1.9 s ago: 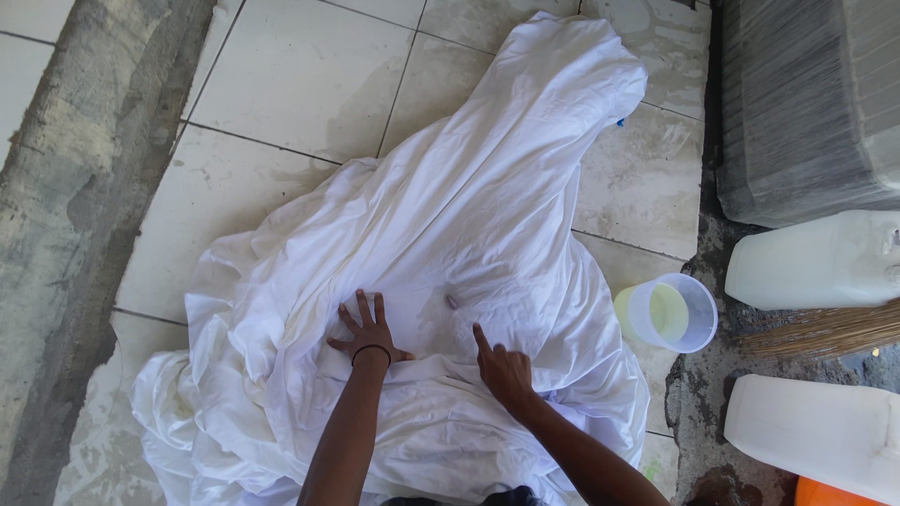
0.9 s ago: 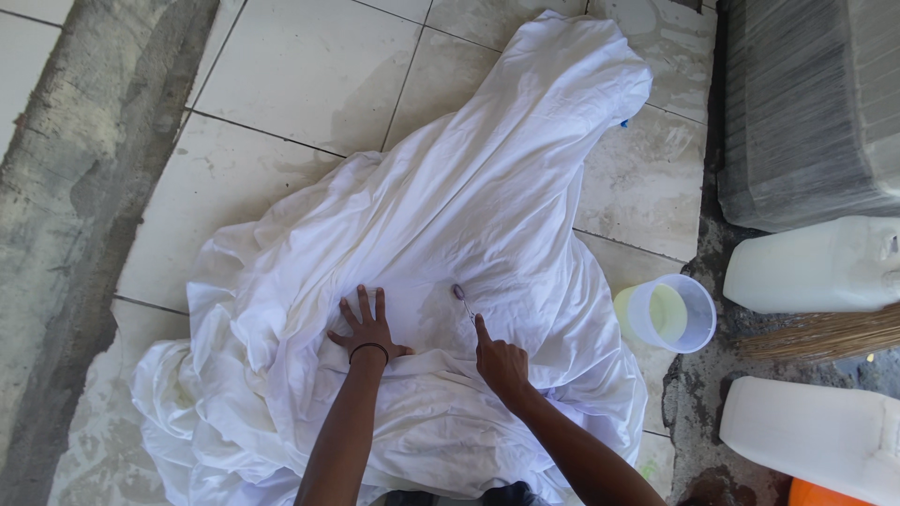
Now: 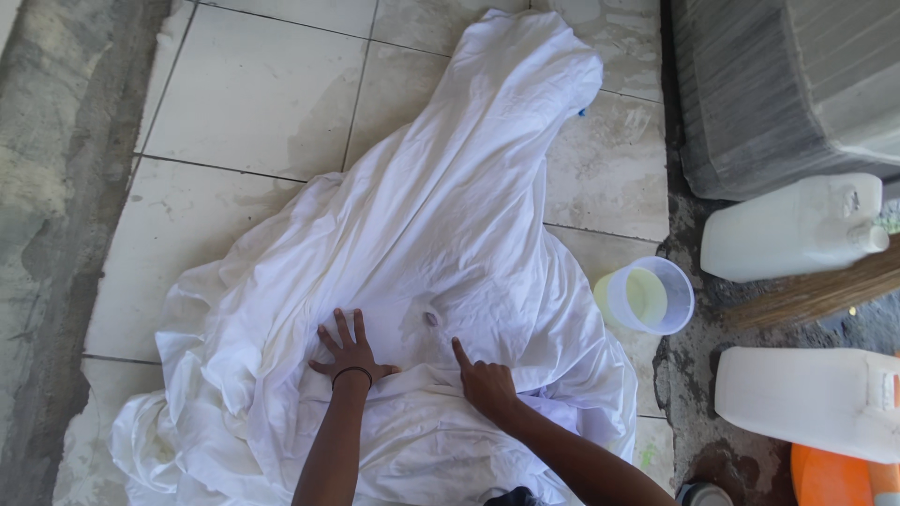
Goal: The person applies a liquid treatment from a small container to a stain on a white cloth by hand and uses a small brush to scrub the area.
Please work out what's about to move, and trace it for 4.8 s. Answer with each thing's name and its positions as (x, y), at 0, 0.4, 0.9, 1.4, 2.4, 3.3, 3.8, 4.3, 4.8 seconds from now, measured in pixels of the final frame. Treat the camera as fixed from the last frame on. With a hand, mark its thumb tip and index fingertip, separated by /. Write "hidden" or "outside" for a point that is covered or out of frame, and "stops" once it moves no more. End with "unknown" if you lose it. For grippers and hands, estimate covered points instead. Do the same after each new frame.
small toothbrush with purple bristles: (449, 335) (450, 312) (453, 324) (446, 316) (441, 304) (438, 313) (435, 307) (425, 325) (455, 311)
right hand: (464, 369)/(453, 336) (460, 353)/(449, 323) (467, 357)/(458, 331) (467, 356)/(453, 326) (463, 337)/(448, 313) (457, 353)/(445, 323) (457, 345)/(440, 315) (449, 355)/(435, 326) (472, 351)/(457, 320)

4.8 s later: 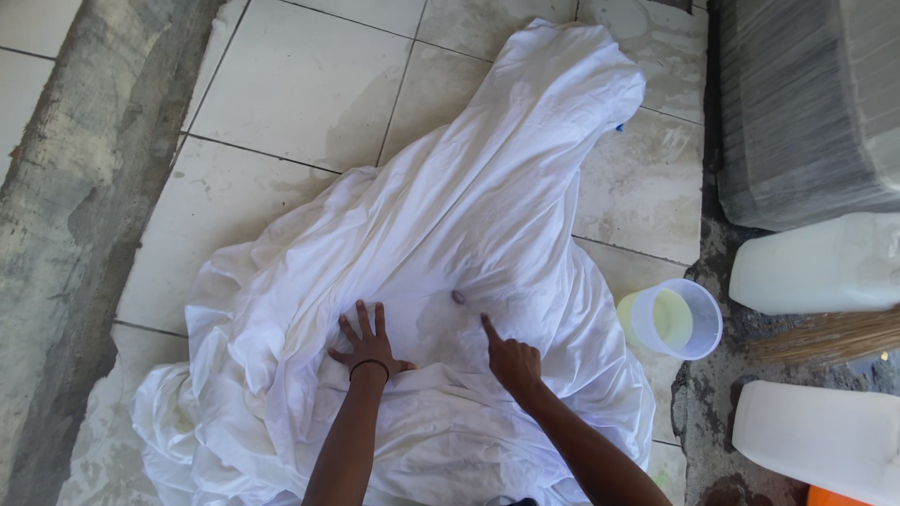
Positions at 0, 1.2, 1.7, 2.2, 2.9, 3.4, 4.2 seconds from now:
small toothbrush with purple bristles: (477, 312) (474, 325) (478, 322) (465, 344) (467, 333) (450, 341) (458, 320)
left hand: (411, 366)/(378, 302) (416, 360)/(382, 307) (408, 342)/(379, 312) (405, 341)/(379, 315) (400, 345)/(378, 315) (401, 346)/(377, 316) (410, 360)/(377, 318)
right hand: (490, 354)/(478, 321) (485, 361)/(480, 332) (485, 364)/(480, 334) (473, 378)/(472, 344) (475, 372)/(473, 339) (463, 373)/(456, 340) (467, 361)/(458, 326)

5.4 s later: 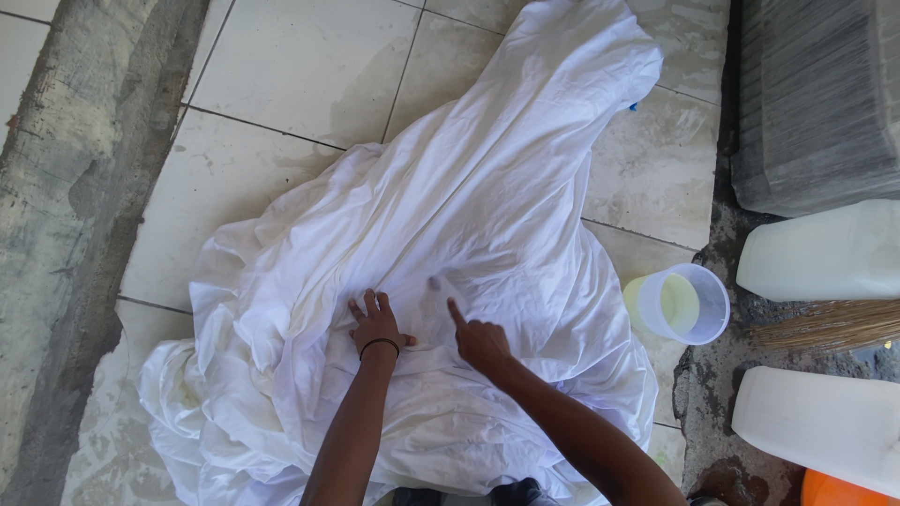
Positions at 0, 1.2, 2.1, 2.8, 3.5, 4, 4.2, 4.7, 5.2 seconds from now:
small toothbrush with purple bristles: (447, 298) (687, 325) (451, 300) (462, 295) (448, 296) (458, 287) (449, 301) (448, 291) (441, 305)
right hand: (463, 332)/(453, 298) (687, 345)/(686, 326) (473, 315)/(462, 299) (479, 322)/(464, 302) (469, 323)/(454, 303) (475, 326)/(460, 296) (462, 336)/(452, 304) (457, 330)/(450, 297) (449, 336)/(445, 303)

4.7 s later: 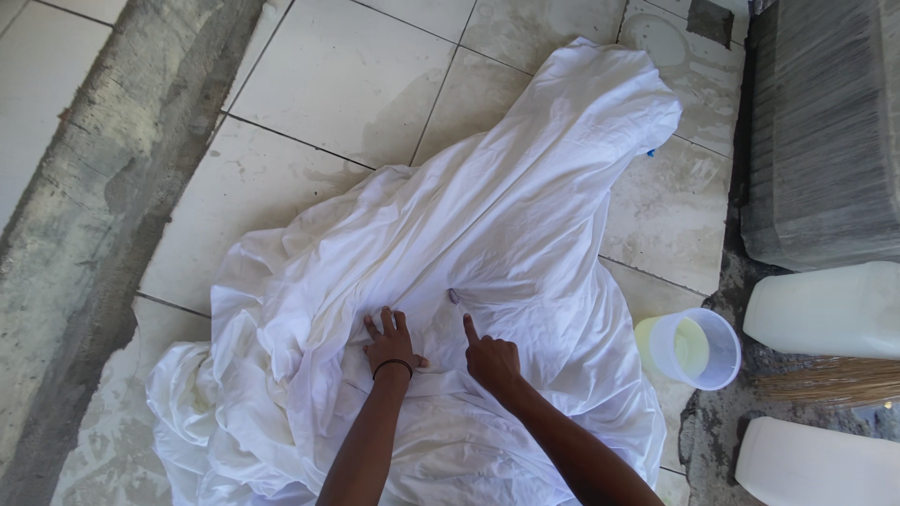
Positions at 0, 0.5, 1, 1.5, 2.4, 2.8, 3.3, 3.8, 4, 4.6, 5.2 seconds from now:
small toothbrush with purple bristles: (464, 313) (456, 327) (462, 315) (457, 311) (478, 311) (464, 306) (455, 317) (465, 303) (458, 315) (509, 321) (514, 360)
left hand: (426, 361)/(397, 314) (424, 360)/(396, 314) (426, 360)/(397, 313) (425, 362)/(396, 316) (425, 360)/(397, 315) (426, 361)/(397, 315) (426, 357)/(397, 312) (425, 361)/(397, 315) (426, 361)/(398, 314) (423, 351)/(398, 325) (402, 343)/(393, 336)
right hand: (471, 353)/(466, 319) (462, 358)/(459, 325) (467, 358)/(463, 323) (465, 354)/(461, 320) (489, 351)/(477, 315) (474, 340)/(467, 312) (462, 343)/(458, 317) (469, 340)/(467, 311) (466, 350)/(461, 324) (500, 338)/(521, 338) (522, 373)/(528, 373)

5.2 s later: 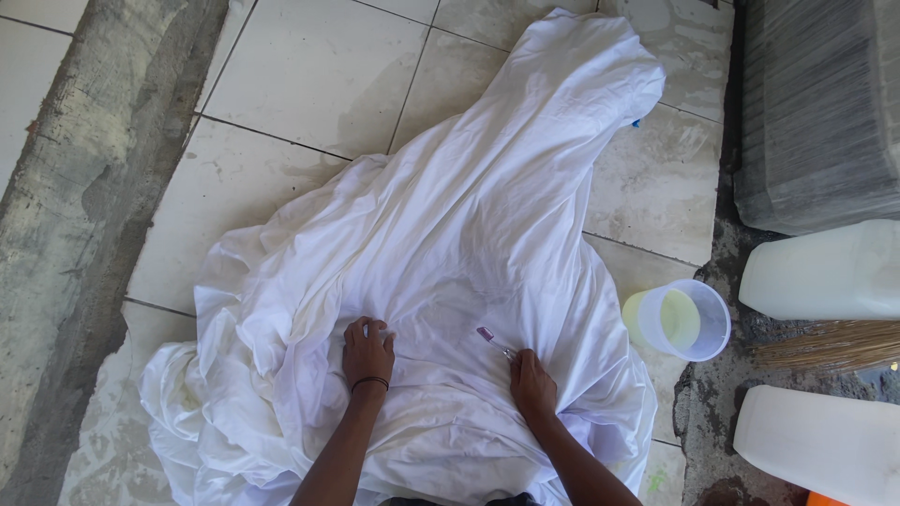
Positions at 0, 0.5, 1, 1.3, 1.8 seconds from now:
small toothbrush with purple bristles: (503, 347) (501, 336) (541, 378) (544, 336) (617, 328)
left hand: (392, 335)/(382, 329) (394, 338)/(388, 339) (410, 382)/(414, 376) (409, 340)/(404, 343) (374, 314)/(342, 296)
right hand: (512, 359)/(518, 359) (509, 350)/(513, 347) (554, 395)/(556, 394) (547, 350)/(557, 349) (596, 336)/(606, 343)

